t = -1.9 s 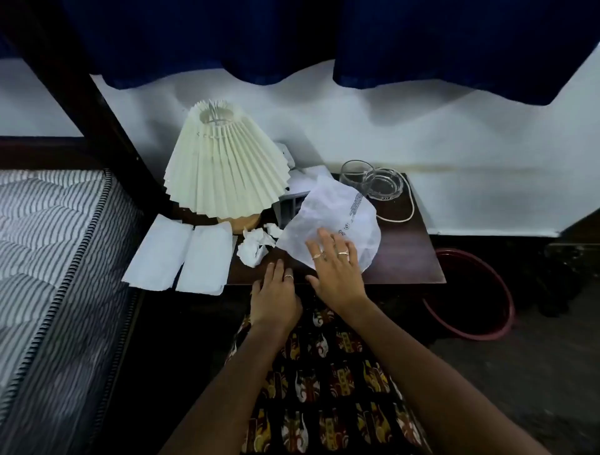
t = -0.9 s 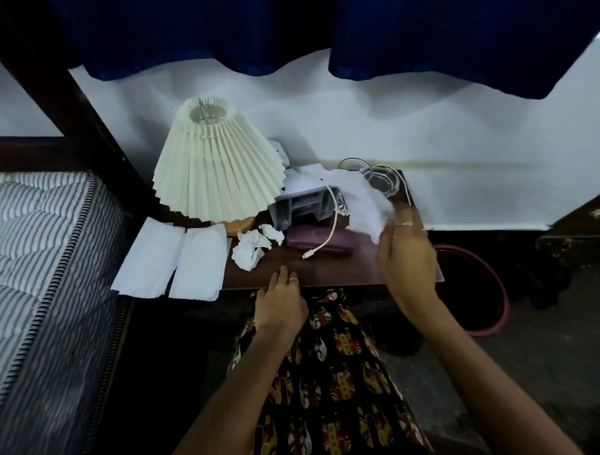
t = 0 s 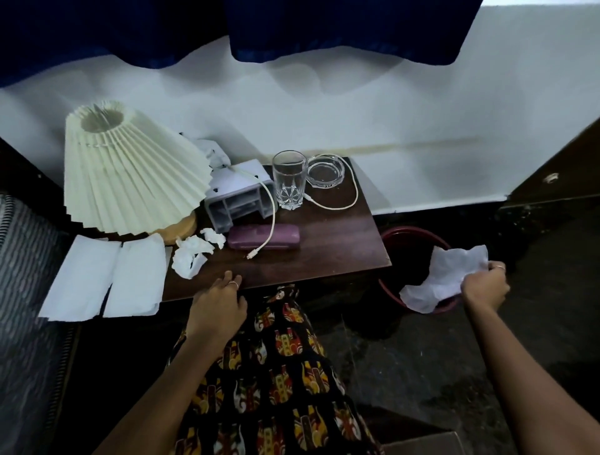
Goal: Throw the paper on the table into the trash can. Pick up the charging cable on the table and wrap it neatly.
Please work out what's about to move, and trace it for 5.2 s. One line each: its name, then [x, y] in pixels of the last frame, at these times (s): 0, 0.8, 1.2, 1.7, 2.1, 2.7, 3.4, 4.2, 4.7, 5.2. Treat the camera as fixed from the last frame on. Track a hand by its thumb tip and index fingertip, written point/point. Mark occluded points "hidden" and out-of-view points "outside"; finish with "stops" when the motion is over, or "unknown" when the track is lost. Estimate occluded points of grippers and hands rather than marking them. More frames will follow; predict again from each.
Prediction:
large white paper sheet: [444, 277] [411, 289] stops
white charging cable: [273, 206] [273, 206] [273, 221] [258, 182] [309, 129] [436, 97] [539, 291] [284, 359] [219, 364] [269, 300]
left hand: [243, 293]/[239, 270] [242, 291]/[238, 271] [242, 289]/[238, 270] [240, 286]/[237, 270] [241, 290]/[238, 271] [270, 294]/[264, 260] [493, 442]/[527, 447] [126, 394]/[168, 316] [187, 254]/[175, 241] [237, 301]/[241, 273]
right hand: [479, 279]/[484, 267] [341, 196]/[334, 193] [246, 190]/[233, 177] [244, 147]/[236, 135] [324, 50]/[307, 42] outside unknown

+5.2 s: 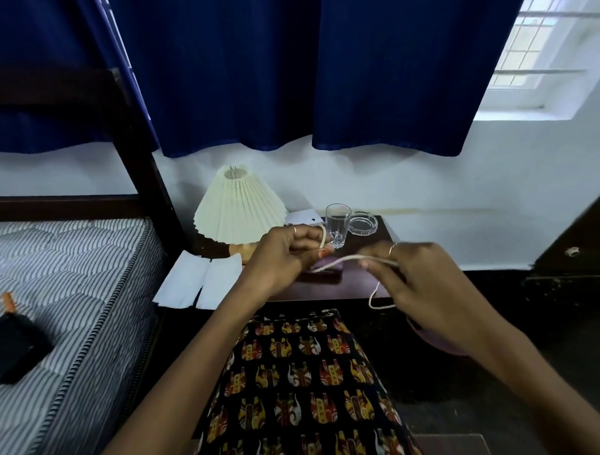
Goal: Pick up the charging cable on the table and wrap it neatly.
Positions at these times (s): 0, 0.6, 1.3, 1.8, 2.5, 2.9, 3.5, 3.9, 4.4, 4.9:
white charging cable: [342, 260] [342, 255] [339, 258] [335, 229] [341, 249] [352, 262] [365, 273] [365, 266] [340, 236] [328, 248]
left hand: [328, 253]/[330, 240] [329, 265]/[356, 254] [323, 243]/[343, 234] [326, 226]/[331, 199] [345, 260]/[347, 230] [343, 262]/[368, 251] [352, 257]/[372, 263] [351, 249]/[373, 253] [332, 228]/[347, 211] [335, 245]/[334, 219]
right hand: [361, 259]/[348, 255] [361, 229]/[354, 230] [349, 288]/[337, 289] [362, 301]/[348, 293] [355, 279]/[344, 276] [353, 256]/[357, 255] [370, 245]/[371, 249] [385, 241]/[369, 250] [341, 312]/[324, 314] [341, 307]/[327, 293]

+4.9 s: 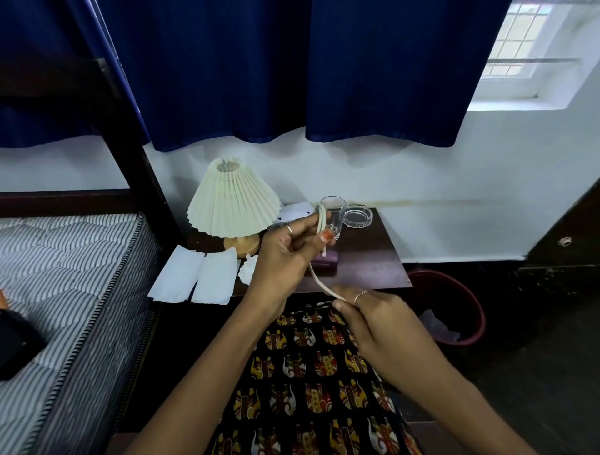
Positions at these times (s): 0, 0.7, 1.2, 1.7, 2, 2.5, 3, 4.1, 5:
white charging cable: [321, 239] [336, 249] [345, 253] [343, 223] [323, 223] [333, 246] [338, 266] [342, 261] [333, 274]
left hand: [327, 236]/[326, 211] [328, 249]/[349, 241] [331, 243]/[357, 241] [335, 224]/[349, 205] [327, 221]/[336, 204] [331, 245]/[342, 235] [319, 240]/[345, 252] [326, 237]/[340, 240] [329, 243]/[339, 262]
right hand: [333, 298]/[319, 284] [341, 232]/[333, 221] [362, 227]/[348, 218] [340, 291]/[325, 293] [313, 333]/[294, 318] [343, 251]/[326, 254] [345, 233]/[335, 239] [349, 246]/[336, 252] [337, 253]/[335, 272]

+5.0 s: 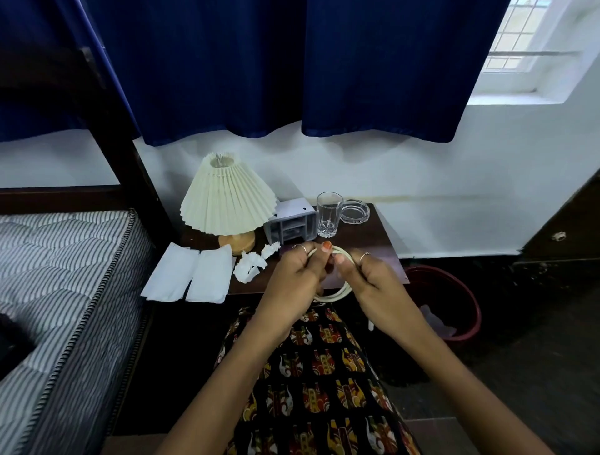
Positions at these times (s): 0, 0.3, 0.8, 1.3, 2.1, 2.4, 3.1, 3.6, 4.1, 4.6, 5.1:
white charging cable: [331, 274] [323, 266] [323, 271] [324, 266] [331, 268] [330, 272] [332, 273] [332, 273] [331, 270] [350, 264] [368, 256]
left hand: [327, 242]/[337, 262] [309, 233]/[327, 248] [306, 243]/[325, 257] [302, 240]/[319, 253] [314, 243]/[333, 250] [315, 247]/[332, 257] [316, 249]/[333, 258] [316, 251]/[332, 260] [315, 251]/[328, 258] [333, 255]/[344, 257] [356, 257]/[358, 253]
right hand: [335, 253]/[333, 273] [344, 263]/[330, 280] [337, 288]/[315, 286] [326, 275]/[310, 262] [333, 281]/[320, 274] [330, 284]/[319, 282] [319, 300]/[317, 271] [321, 302]/[316, 275] [328, 282]/[322, 268] [354, 273]/[353, 261] [376, 263]/[373, 254]

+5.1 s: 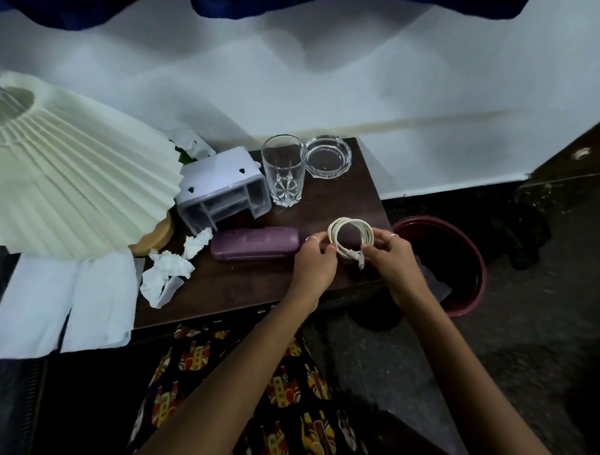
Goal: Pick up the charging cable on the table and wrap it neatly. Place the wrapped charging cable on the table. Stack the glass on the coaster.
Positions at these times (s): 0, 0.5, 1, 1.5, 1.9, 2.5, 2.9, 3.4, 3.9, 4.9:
clear drinking glass: [284, 171] [284, 171] [284, 171] [282, 174] [289, 175] [325, 123] [324, 134] [326, 135] [330, 130] [330, 130]
left hand: [332, 245]/[334, 233] [331, 243]/[329, 230] [253, 286]/[258, 278] [249, 291]/[223, 261] [253, 293]/[222, 261] [254, 291]/[223, 259] [256, 289]/[225, 258] stops
right hand: [363, 249]/[358, 233] [360, 236]/[359, 230] [310, 192]/[333, 161] [267, 180]/[265, 137] [279, 185]/[279, 143] [311, 133]/[318, 87] [311, 141]/[312, 99] [313, 140]/[317, 102] [271, 153]/[247, 146] [311, 172]/[311, 170]

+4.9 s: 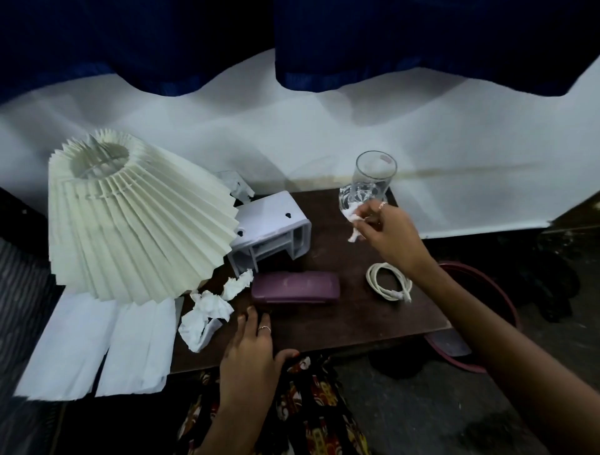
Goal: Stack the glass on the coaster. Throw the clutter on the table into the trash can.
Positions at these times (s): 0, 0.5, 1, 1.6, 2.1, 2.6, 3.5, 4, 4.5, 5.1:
small white paper scrap: [354, 220] [488, 306] hidden hidden hidden hidden hidden hidden hidden hidden
green and white wrapper: [235, 186] [235, 186] [235, 186] [235, 186] [241, 175] [247, 164] [493, 338] [443, 338] stops
left hand: [300, 338]/[267, 299] [300, 342]/[266, 305] [301, 343]/[267, 305] [301, 344]/[267, 304] [308, 405]/[275, 353] [305, 402]/[273, 352] [299, 343]/[268, 307] [298, 344]/[267, 307] [269, 358]/[262, 322] [237, 374]/[237, 367]
right hand: [356, 221]/[355, 219] [485, 310]/[483, 306] [494, 255]/[492, 250] [255, 170]/[249, 160] [240, 198]/[224, 185] [264, 155]/[259, 146] [510, 353]/[505, 362] [492, 342]/[487, 340] [324, 314]/[318, 306] [228, 312]/[206, 297]

